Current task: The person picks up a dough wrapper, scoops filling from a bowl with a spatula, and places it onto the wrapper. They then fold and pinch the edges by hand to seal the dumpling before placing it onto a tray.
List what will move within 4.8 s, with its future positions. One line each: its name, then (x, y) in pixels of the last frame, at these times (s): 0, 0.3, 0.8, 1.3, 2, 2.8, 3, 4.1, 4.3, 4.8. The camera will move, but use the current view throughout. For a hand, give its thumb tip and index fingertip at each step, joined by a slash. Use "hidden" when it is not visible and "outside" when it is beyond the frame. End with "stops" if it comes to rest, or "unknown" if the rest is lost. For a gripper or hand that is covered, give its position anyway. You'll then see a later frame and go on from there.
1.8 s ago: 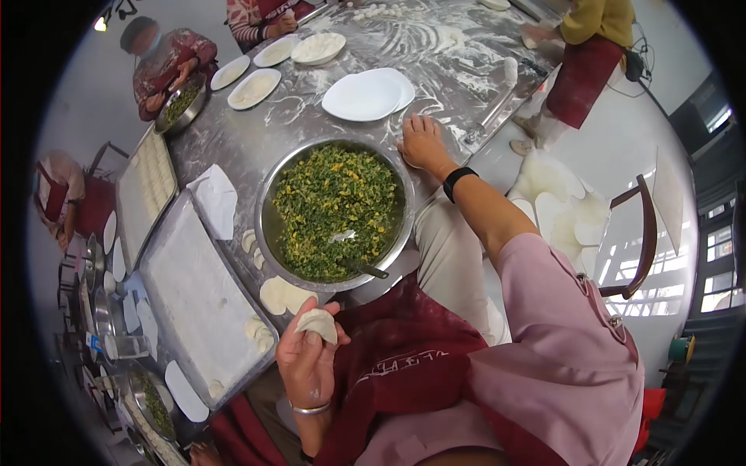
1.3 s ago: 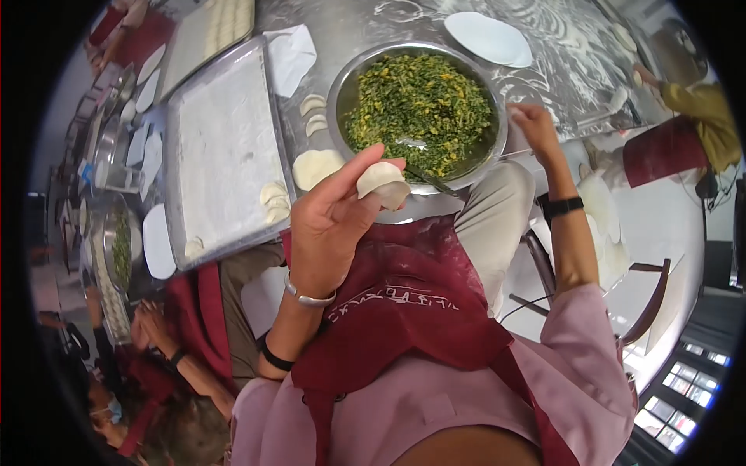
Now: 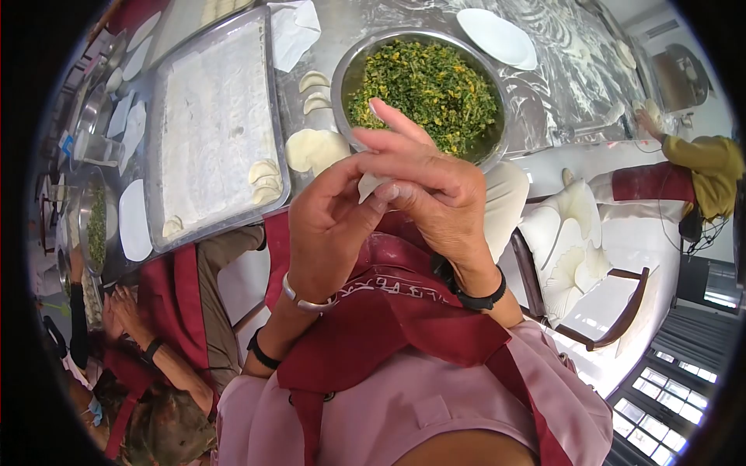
crescent dumpling: (373, 186) (384, 178) (375, 170) (380, 174) (377, 189) (379, 184) (379, 176) (313, 162) (266, 155) (252, 142)
left hand: (387, 197)/(384, 157) (351, 177)/(382, 150) (348, 179)/(376, 143) (346, 194)/(381, 144) (348, 187)/(381, 149) (331, 154)/(389, 143) (332, 152)/(391, 144) (312, 169)/(324, 138) (266, 164)/(273, 138) (250, 148)/(255, 130)
right hand: (374, 206)/(364, 160) (372, 194)/(365, 154) (388, 183)/(392, 166) (389, 184)/(396, 168) (381, 192)/(381, 163) (383, 192)/(380, 146) (385, 191)/(390, 139) (545, 132)/(543, 118) (522, 131)/(521, 123) (504, 132)/(495, 126)

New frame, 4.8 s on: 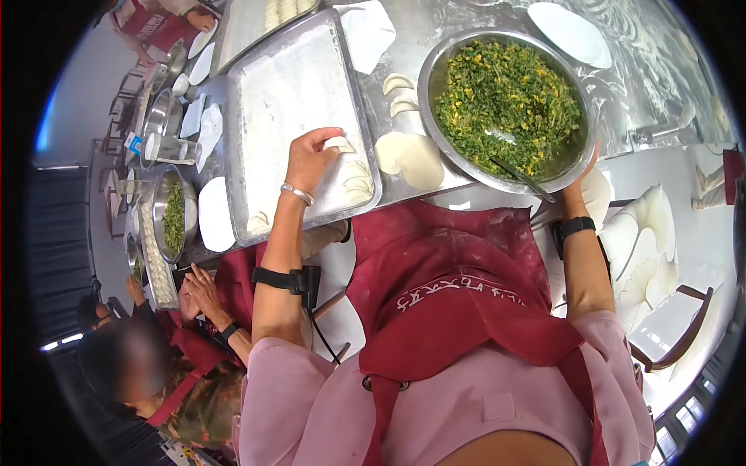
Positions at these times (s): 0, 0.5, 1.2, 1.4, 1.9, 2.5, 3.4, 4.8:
crescent dumpling: (339, 144) (352, 150) (343, 148) (339, 144) (440, 167) (515, 147) (463, 171) (445, 182)
left hand: (338, 151)/(342, 132) (347, 156)/(352, 140) (334, 154)/(342, 138) (336, 146)/(343, 127) (435, 161)/(453, 144) (476, 122)/(521, 120) (413, 145)/(467, 132) (454, 181)/(458, 155)
right hand: (586, 136)/(578, 130) (585, 136)/(581, 130) (579, 140)/(585, 130) (576, 127)/(581, 115) (594, 96)/(620, 101) (612, 93)/(601, 78) (485, 171)/(484, 131) (524, 136)/(526, 127)

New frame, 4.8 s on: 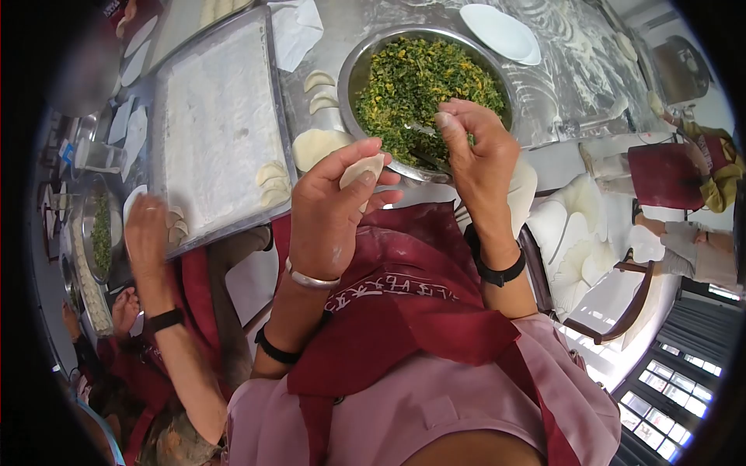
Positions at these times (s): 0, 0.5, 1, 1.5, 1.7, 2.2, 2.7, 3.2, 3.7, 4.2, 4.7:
crescent dumpling: (362, 171) (374, 169) (383, 175) (388, 180) (394, 179) (398, 188) (395, 190) (394, 175) (405, 184) (400, 183) (371, 181)
left hand: (372, 169)/(376, 144) (376, 176)/(380, 140) (394, 185)/(393, 137) (401, 192)/(400, 141) (386, 174)/(399, 144) (373, 161)/(406, 147) (363, 160)/(406, 148) (351, 156)/(405, 145) (353, 157)/(409, 155) (351, 157)/(407, 149) (334, 164)/(376, 150)
right hand: (445, 123)/(447, 114) (400, 171)/(397, 148) (401, 175)/(399, 155) (399, 180)/(392, 160) (398, 175)/(394, 154) (398, 183)/(389, 160) (402, 183)/(395, 168) (404, 178)/(397, 157) (396, 201)/(391, 154) (392, 199)/(400, 154) (543, 140)/(544, 120)

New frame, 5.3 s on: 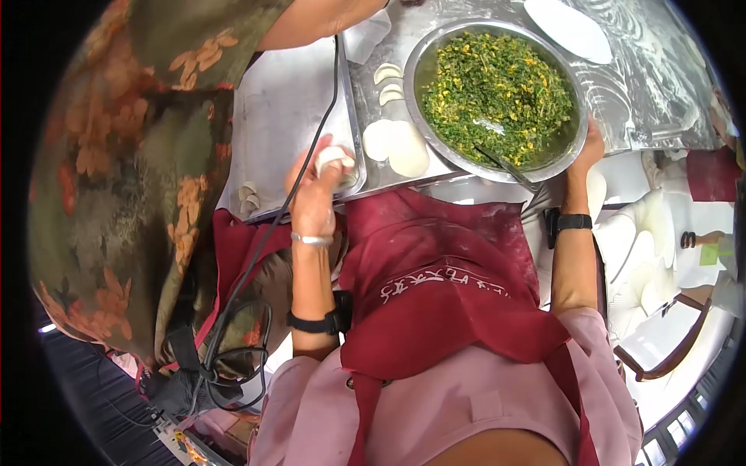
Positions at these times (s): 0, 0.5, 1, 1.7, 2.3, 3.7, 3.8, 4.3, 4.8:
crescent dumpling: (333, 160) (332, 137) (338, 138) (343, 138) hidden (338, 140) stops
round dough wrapper: (378, 140) (378, 140) (378, 140) (378, 140) (388, 139) (427, 179) (423, 176) (415, 187) (419, 187)
flat metal spatula: (506, 168) (506, 168) (506, 168) (506, 168) (506, 168) (497, 162) (495, 161) (540, 134) (513, 120)
left hand: (338, 163)/(333, 140) (333, 142)/(336, 128) (337, 144)/(342, 130) (329, 143)/(340, 129) (375, 133)/(388, 121) (403, 196)/(414, 162) (402, 198)/(415, 164) (404, 185)/(408, 177) (412, 180)/(429, 172)
right hand: (573, 118)/(579, 109) (581, 126)/(573, 119) (580, 126)/(572, 122) (576, 125)/(571, 121) (565, 127)/(565, 121) (523, 180)/(516, 163) (514, 171)/(509, 158) (566, 125)/(564, 125) (522, 107)/(517, 110)

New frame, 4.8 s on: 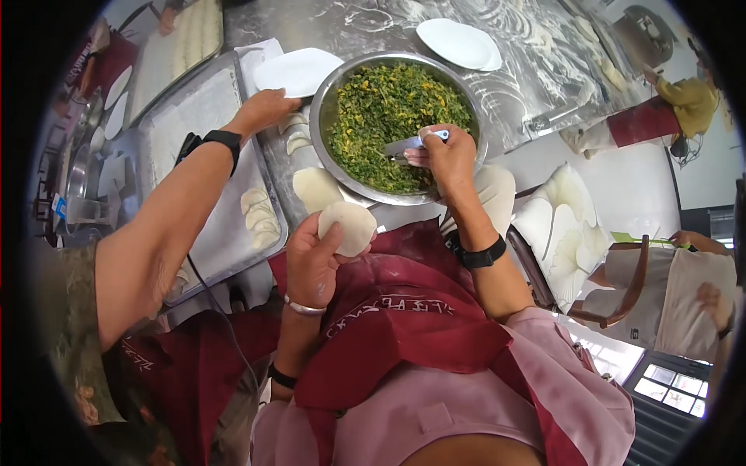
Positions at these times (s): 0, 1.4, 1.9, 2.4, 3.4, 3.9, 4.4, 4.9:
round dough wrapper: (346, 228) (338, 150) (351, 165) (355, 181) (363, 193) (364, 191) (345, 173) (342, 173)
flat metal spatula: (415, 143) (370, 156) (409, 150) (404, 160) (404, 168) (404, 164) (406, 162) (381, 188)
left hand: (338, 224)/(350, 212) (304, 137)/(337, 125) (314, 152)/(351, 139) (317, 162)/(359, 154) (331, 170)/(374, 167) (332, 171)/(373, 166) (310, 165)/(344, 148) (308, 165)/(341, 149)
right hand: (425, 131)/(421, 135) (401, 179)/(397, 166) (461, 140)/(450, 139) (445, 147)/(435, 144) (449, 144)/(439, 144) (445, 145)/(435, 146) (469, 173)/(460, 164) (422, 221)/(417, 209)

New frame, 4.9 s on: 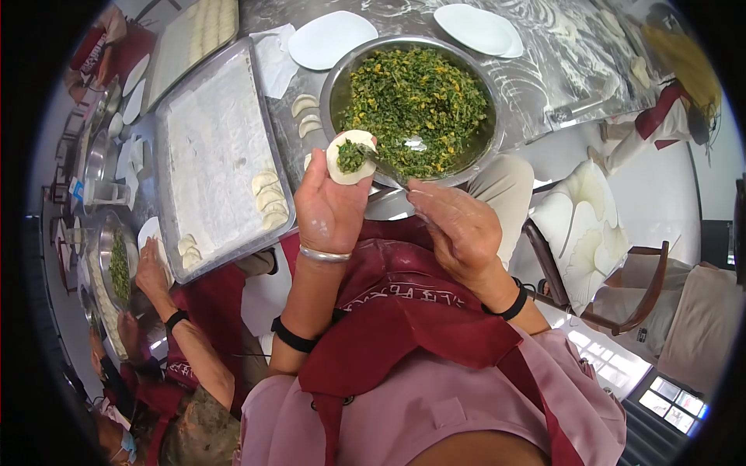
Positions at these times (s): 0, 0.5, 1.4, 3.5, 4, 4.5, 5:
round dough wrapper: (351, 156) (354, 163) (348, 201) (447, 201) (428, 220) (423, 219) (424, 235)
left hand: (313, 148)/(347, 131) (319, 150)/(353, 137) (327, 191)/(358, 170) (439, 234)/(443, 194) (414, 239)/(414, 201) (411, 232)/(409, 196) (421, 244)/(421, 213)
right hand: (425, 207)/(418, 195) (410, 189)/(407, 176) (362, 190)/(361, 178) (463, 203)/(460, 187) (453, 234)/(457, 206) (431, 235)/(444, 213) (438, 241)/(444, 235)

